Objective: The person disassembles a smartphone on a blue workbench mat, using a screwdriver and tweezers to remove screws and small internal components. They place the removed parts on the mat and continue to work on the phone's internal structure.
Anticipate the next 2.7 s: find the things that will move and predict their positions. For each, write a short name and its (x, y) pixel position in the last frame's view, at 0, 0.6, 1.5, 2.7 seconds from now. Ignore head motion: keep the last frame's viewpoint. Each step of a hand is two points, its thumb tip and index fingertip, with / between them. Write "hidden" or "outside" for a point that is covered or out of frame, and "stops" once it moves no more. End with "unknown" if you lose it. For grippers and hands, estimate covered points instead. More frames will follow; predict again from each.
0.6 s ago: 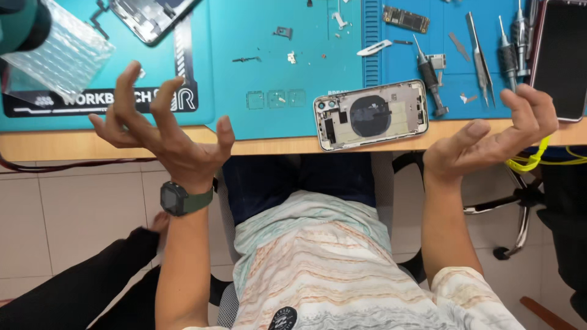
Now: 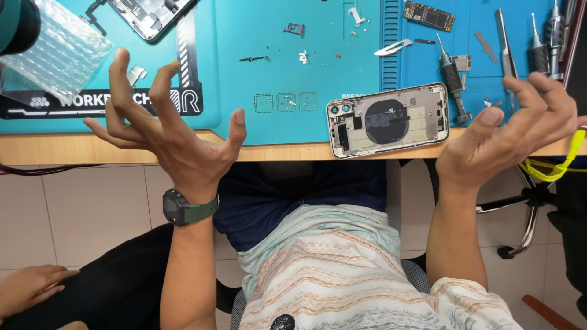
left hand: (239, 107)/(179, 74) (242, 110)/(182, 73) (240, 97)/(176, 66) (257, 120)/(176, 72)
right hand: (499, 113)/(501, 86) (486, 117)/(510, 68) (496, 118)/(498, 73) outside

